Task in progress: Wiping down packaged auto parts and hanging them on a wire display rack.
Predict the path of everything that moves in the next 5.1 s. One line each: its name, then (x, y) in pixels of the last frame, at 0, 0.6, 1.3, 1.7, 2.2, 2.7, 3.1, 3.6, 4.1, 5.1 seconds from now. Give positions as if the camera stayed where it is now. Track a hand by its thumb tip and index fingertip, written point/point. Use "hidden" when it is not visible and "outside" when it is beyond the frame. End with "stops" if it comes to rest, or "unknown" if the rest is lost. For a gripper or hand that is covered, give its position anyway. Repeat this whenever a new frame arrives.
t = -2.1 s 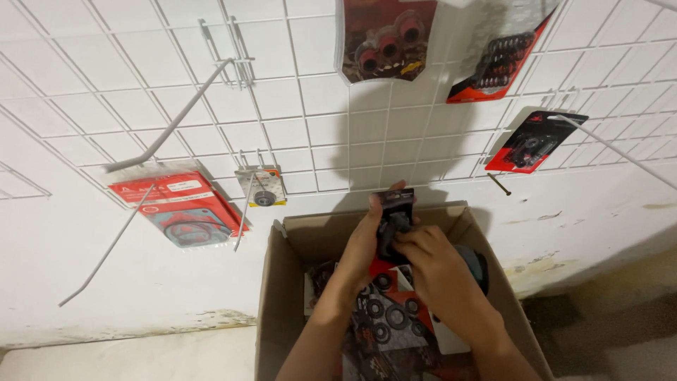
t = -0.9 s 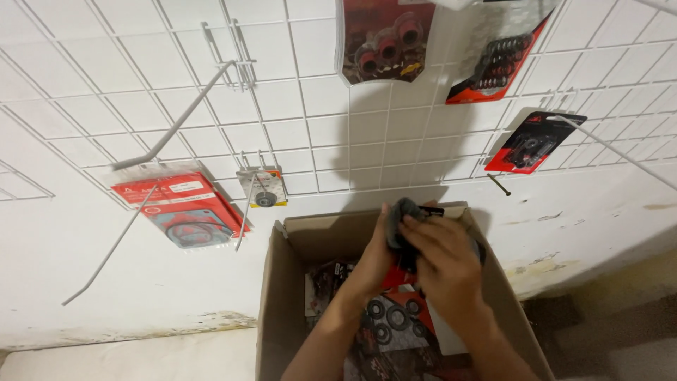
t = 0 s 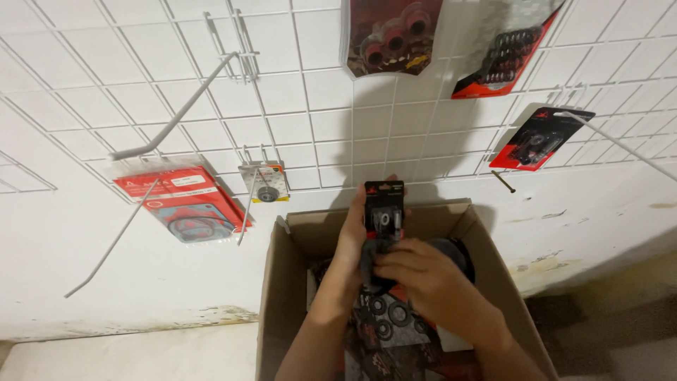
black and red blister pack of small parts: (385, 220) (410, 238) (408, 234) (409, 237) (415, 246) (411, 240) (368, 211) (369, 213) (381, 218) (395, 233)
dark gray cloth with yellow patch: (378, 265) (428, 215) (434, 214) (444, 208) (429, 217) (428, 215) (404, 237) (407, 231) (403, 239) (401, 226)
left hand: (363, 186)/(399, 177) (397, 190)/(422, 192) (393, 183)/(399, 199) (387, 190)/(401, 210) (405, 200)/(426, 226) (396, 183)/(402, 202) (321, 180)/(369, 170) (319, 205)/(363, 172) (346, 192)/(377, 183) (368, 184)/(388, 197)
right hand: (406, 281)/(384, 265) (444, 223)/(422, 217) (448, 219)/(429, 215) (457, 217)/(434, 214) (445, 218)/(421, 218) (443, 218)/(421, 217) (425, 245)/(403, 239) (424, 256)/(405, 239) (434, 240)/(413, 230) (412, 239)/(389, 233)

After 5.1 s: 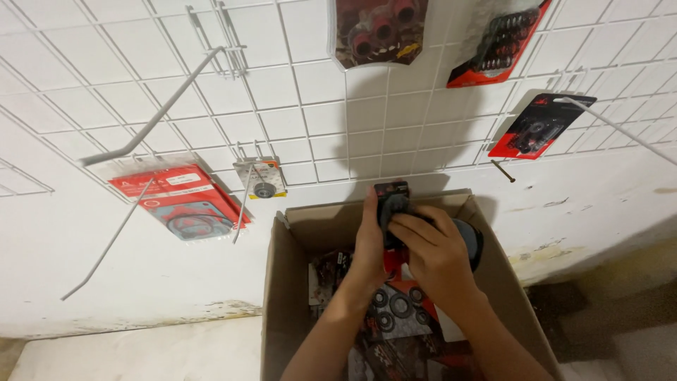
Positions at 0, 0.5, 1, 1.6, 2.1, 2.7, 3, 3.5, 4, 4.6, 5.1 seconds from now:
black and red blister pack of small parts: (392, 224) (403, 232) (395, 227) (408, 233) (408, 229) (403, 214) (405, 209) (384, 196) (409, 200) (398, 230) (407, 225)
dark gray cloth with yellow patch: (398, 217) (412, 216) (402, 213) (419, 201) (439, 190) (452, 232) (436, 258) (384, 226) (375, 230) (417, 202) (429, 192)
left hand: (364, 176)/(386, 188) (388, 174)/(407, 195) (377, 166)/(403, 189) (390, 179)/(407, 191) (386, 183)/(399, 198) (376, 189)/(394, 189) (379, 187)/(354, 173) (359, 199)/(383, 175) (399, 194)/(430, 194) (402, 199)/(420, 197) (386, 206)/(403, 202)
right hand: (409, 230)/(386, 224) (431, 219)/(408, 216) (419, 226)/(394, 216) (435, 206)/(413, 199) (447, 203)/(429, 194) (459, 193)/(450, 177) (406, 227)/(422, 189) (385, 262)/(387, 213) (372, 253)/(370, 216) (405, 227)/(408, 192) (413, 217)/(416, 182)

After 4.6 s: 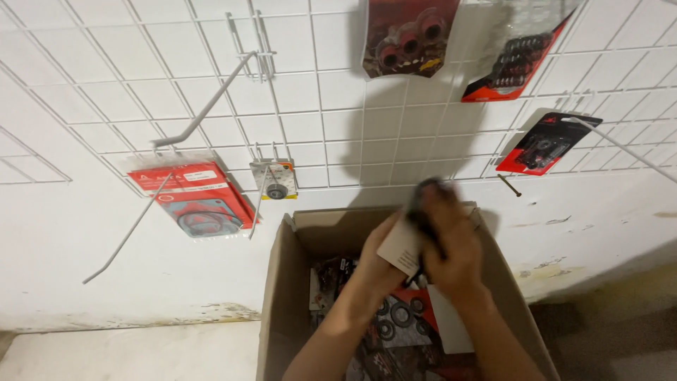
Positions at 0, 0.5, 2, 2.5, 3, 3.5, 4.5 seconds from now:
black and red blister pack of small parts: (407, 238) (413, 235) (413, 238) (425, 226) (424, 220) (408, 214) (418, 212)
dark gray cloth with yellow patch: (427, 212) (439, 203) (437, 206) (407, 225) (391, 235) (373, 251) (403, 301)
left hand: (412, 208)/(430, 207) (393, 215)/(410, 212) (400, 213)/(416, 214) (397, 215)/(414, 217) (396, 225)/(410, 225) (380, 217)/(392, 202) (438, 224)/(409, 185)
right hand: (414, 235)/(419, 202) (423, 226)/(427, 192) (425, 227)/(430, 198) (404, 248)/(408, 217) (393, 254)/(396, 226) (380, 274)/(372, 239) (438, 223)/(426, 222)

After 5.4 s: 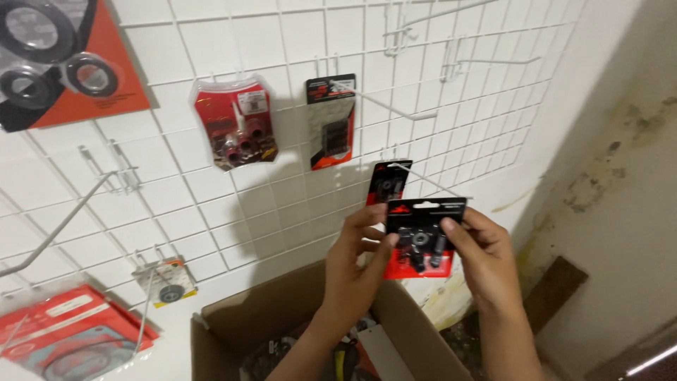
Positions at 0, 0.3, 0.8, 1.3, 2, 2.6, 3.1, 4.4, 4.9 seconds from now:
black and red blister pack of small parts: (421, 239) (476, 240) (470, 231) (441, 226) (402, 192) (399, 190) (393, 190) (395, 192) (378, 198)
left hand: (395, 245)/(382, 208) (451, 257)/(445, 208) (447, 245)/(445, 199) (418, 244)/(418, 202) (379, 215)/(382, 174) (375, 217)/(378, 172) (361, 232)/(358, 191) (326, 274)/(319, 252) (278, 327)/(278, 329)
right hand: (447, 226)/(442, 208) (502, 227)/(495, 218) (492, 216)/(487, 213) (460, 209)/(461, 199) (413, 177)/(416, 170) (412, 178)/(415, 173) (411, 192)/(426, 177) (374, 196)/(417, 178) (314, 312)/(316, 312)

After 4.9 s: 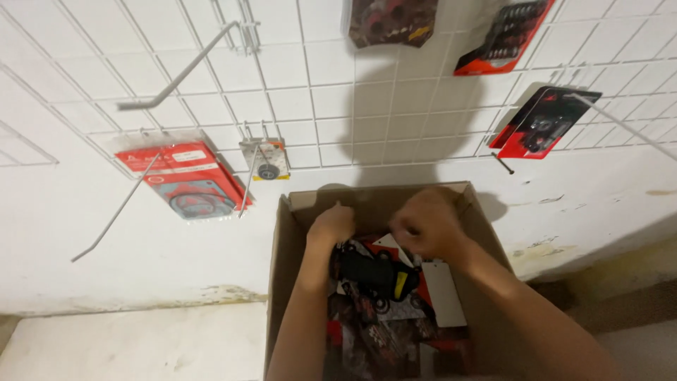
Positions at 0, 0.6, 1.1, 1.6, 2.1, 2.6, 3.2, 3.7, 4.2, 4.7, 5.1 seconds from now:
dark gray cloth with yellow patch: (378, 275) (394, 257) (391, 254) (393, 241) (410, 211) (366, 189) (383, 189) (409, 171) (381, 185) (390, 180) (403, 175)
white and yellow bearing pack: hidden hidden hidden (327, 240) (367, 182) (373, 211) (378, 216) (384, 205) (376, 214) (381, 211) (386, 208)
left hand: (349, 226)/(348, 228) (321, 254)/(323, 241) (327, 263)/(327, 261) (328, 243)/(333, 219) (362, 158)/(360, 142) (339, 161)/(387, 150) (356, 169)/(390, 167) (355, 157)/(374, 166) (345, 166)/(365, 170) (358, 165)/(372, 161) (361, 173)/(364, 164)
right hand: (398, 226)/(400, 227) (390, 258)/(376, 233) (386, 255)/(375, 230) (386, 242)/(380, 214) (401, 195)/(405, 159) (389, 208)/(367, 181) (399, 205)/(379, 190) (423, 190)/(395, 180) (405, 206)/(376, 180) (402, 202)/(381, 180) (410, 187)/(403, 188)

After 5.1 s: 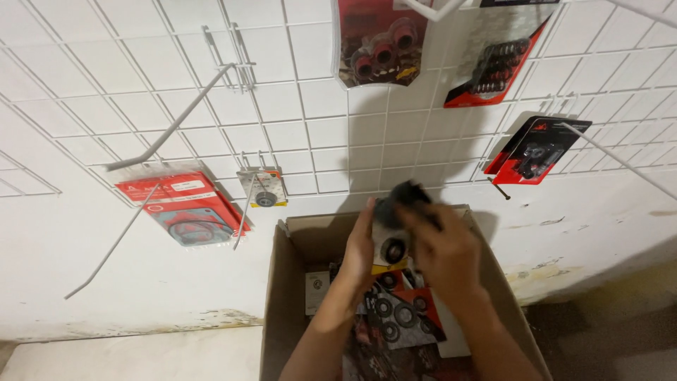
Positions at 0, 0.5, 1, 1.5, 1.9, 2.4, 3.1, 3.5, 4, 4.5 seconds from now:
dark gray cloth with yellow patch: (408, 207) (396, 218) (417, 203) (413, 203) (397, 214) (393, 219) (373, 244) (407, 255) (395, 244) (395, 228)
white and yellow bearing pack: (391, 238) (386, 246) (394, 241) (392, 238) (372, 224) (350, 214) (356, 215) (388, 230) (340, 210) (373, 225)
left hand: (366, 205)/(369, 194) (370, 209)/(395, 199) (362, 184)/(376, 194) (374, 192)/(375, 199) (338, 198)/(366, 192) (305, 197)/(346, 177) (322, 219)/(341, 175) (389, 253)/(384, 196) (297, 202)/(329, 166) (340, 211)/(379, 179)
right hand: (415, 220)/(408, 220) (412, 244)/(393, 216) (431, 220)/(410, 204) (423, 224)/(404, 212) (413, 232)/(394, 220) (409, 247)/(392, 226) (380, 261)/(375, 242) (401, 241)/(402, 223) (397, 254)/(394, 233) (394, 241)/(390, 214)

